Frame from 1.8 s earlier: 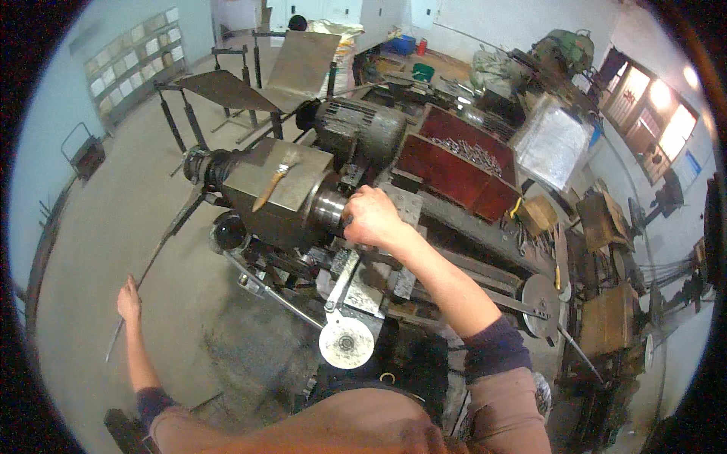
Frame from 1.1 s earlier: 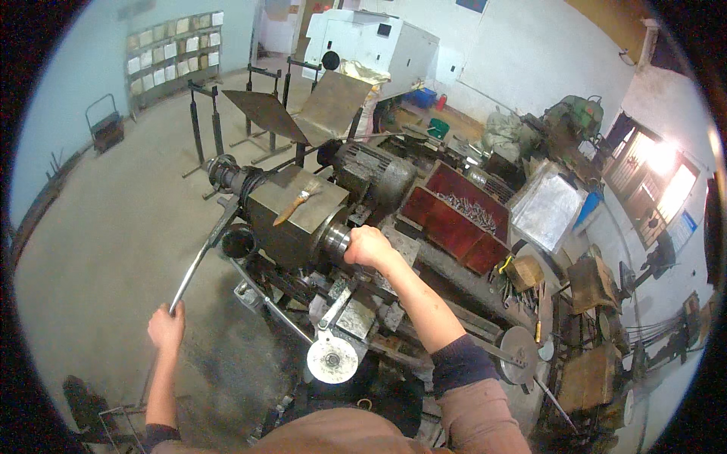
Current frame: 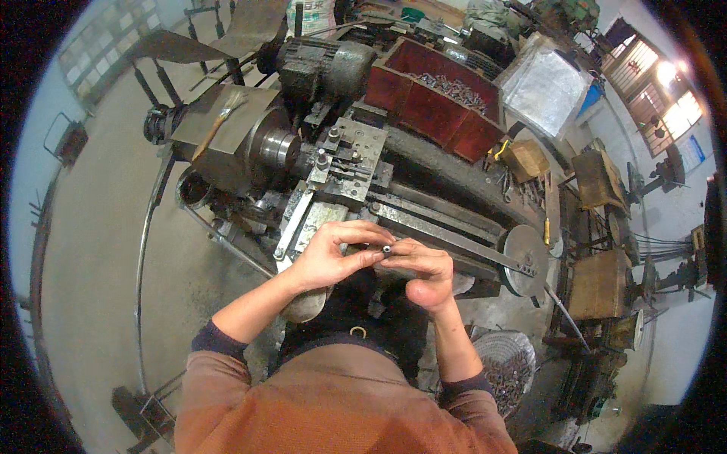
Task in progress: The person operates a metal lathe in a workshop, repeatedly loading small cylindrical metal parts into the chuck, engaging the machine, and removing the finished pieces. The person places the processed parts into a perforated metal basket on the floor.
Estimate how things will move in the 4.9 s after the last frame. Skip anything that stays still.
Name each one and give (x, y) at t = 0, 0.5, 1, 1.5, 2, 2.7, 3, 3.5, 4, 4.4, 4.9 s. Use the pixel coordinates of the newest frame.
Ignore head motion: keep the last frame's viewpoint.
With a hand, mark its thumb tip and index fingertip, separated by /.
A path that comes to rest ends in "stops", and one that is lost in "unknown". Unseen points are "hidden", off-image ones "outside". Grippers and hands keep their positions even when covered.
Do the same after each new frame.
long curved steel clamping lever: (142, 252) (142, 252) (142, 252) (142, 252) (142, 252) (142, 252) (142, 252) (139, 276) (140, 277) (128, 250) (110, 221)
small hollow metal cylinder: hidden hidden hidden hidden (494, 332) (400, 269) (340, 244) (306, 159) (301, 158) hidden hidden
left hand: (380, 257)/(389, 243) (278, 236)/(278, 224) (253, 225)/(249, 215) (242, 224)/(238, 212) (264, 219)/(263, 206) (399, 274)/(382, 273) (330, 251)/(330, 241) (147, 286)/(138, 277) (156, 287)/(147, 291) (125, 280)/(121, 278) (115, 236)/(111, 229)
right hand: (409, 292)/(387, 260) (470, 148)/(471, 119) (492, 326)/(497, 311) (481, 367)/(486, 361) (485, 353)/(492, 335) (413, 308)/(400, 282) (368, 267)/(345, 250) (320, 167)/(313, 157) (313, 165)/(310, 156) (314, 159)/(318, 156) (318, 160)/(317, 151)

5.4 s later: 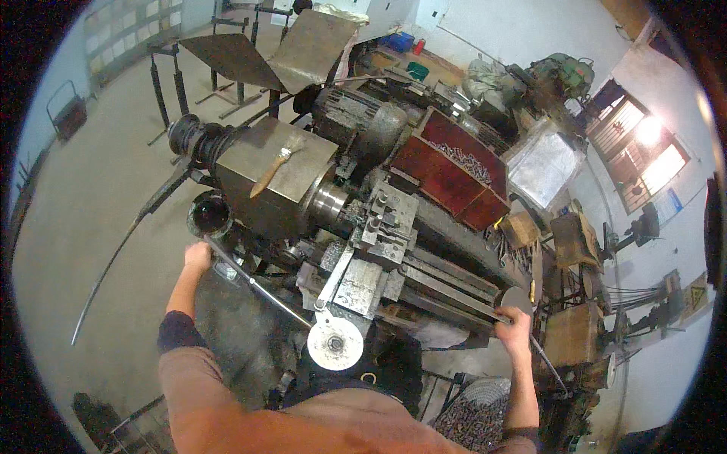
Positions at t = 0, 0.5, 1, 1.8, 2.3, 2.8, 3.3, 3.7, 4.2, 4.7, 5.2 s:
chrome feed lever with bright disc: (259, 287) (262, 294) (274, 299) (276, 300) (266, 306) (251, 343) (252, 334) (250, 344) (242, 341) stops
steel feed lever with large gray disc: (546, 361) (540, 352) (524, 380) (519, 380) (537, 366) (521, 379) (520, 379) (537, 359) (549, 366) stops
lathe slide with tool holders: (379, 238) (371, 236) (372, 236) (373, 237) (371, 241) (372, 256) (376, 253) (377, 252) (371, 255) stops
left hand: (211, 263)/(209, 259) (202, 237)/(205, 243) (226, 241)/(224, 244) (224, 238)/(225, 242) (198, 257)/(201, 258) (175, 325)/(178, 323) (176, 312)/(176, 310) (176, 316)/(177, 317) (199, 272)/(191, 262) (227, 268)/(222, 266) (158, 224)/(153, 219)
right hand: (498, 324)/(499, 310) (533, 361)/(544, 353) (519, 395)/(522, 395) (511, 396)/(515, 398) (532, 372)/(538, 374) (517, 393)/(519, 398) (512, 394)/(517, 399) (535, 372)/(541, 372) (515, 375)/(530, 368) (505, 362)/(506, 357) (398, 227)/(389, 208)

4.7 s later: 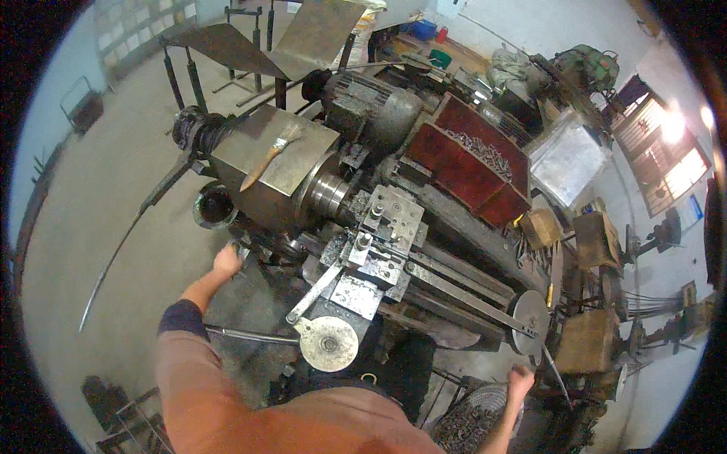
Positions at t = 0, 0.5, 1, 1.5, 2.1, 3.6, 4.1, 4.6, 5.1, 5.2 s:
long curved steel clamping lever: (124, 239) (124, 239) (158, 268) (147, 294) (147, 294) (147, 294) (149, 285) (125, 231) (122, 241) (122, 241)
small hollow metal cylinder: hidden hidden hidden (374, 286) (390, 308) (360, 226) (345, 210) hidden hidden hidden
left hand: (236, 257)/(231, 255) (163, 215)/(159, 210) (163, 287)/(152, 297) (364, 285)/(358, 291) (377, 304)/(388, 315) (267, 256)/(264, 236) (153, 310)/(144, 304) (101, 254)/(101, 250) (177, 238)/(175, 232) (218, 251)/(213, 244)
right hand: (514, 371)/(516, 365) (405, 223)/(395, 203) (351, 208)/(358, 199) (382, 322)/(382, 307) (396, 336)/(392, 318) (374, 236)/(364, 225) (354, 213)/(356, 208) (358, 215)/(358, 208) (410, 221)/(403, 200) (459, 248)/(452, 226)

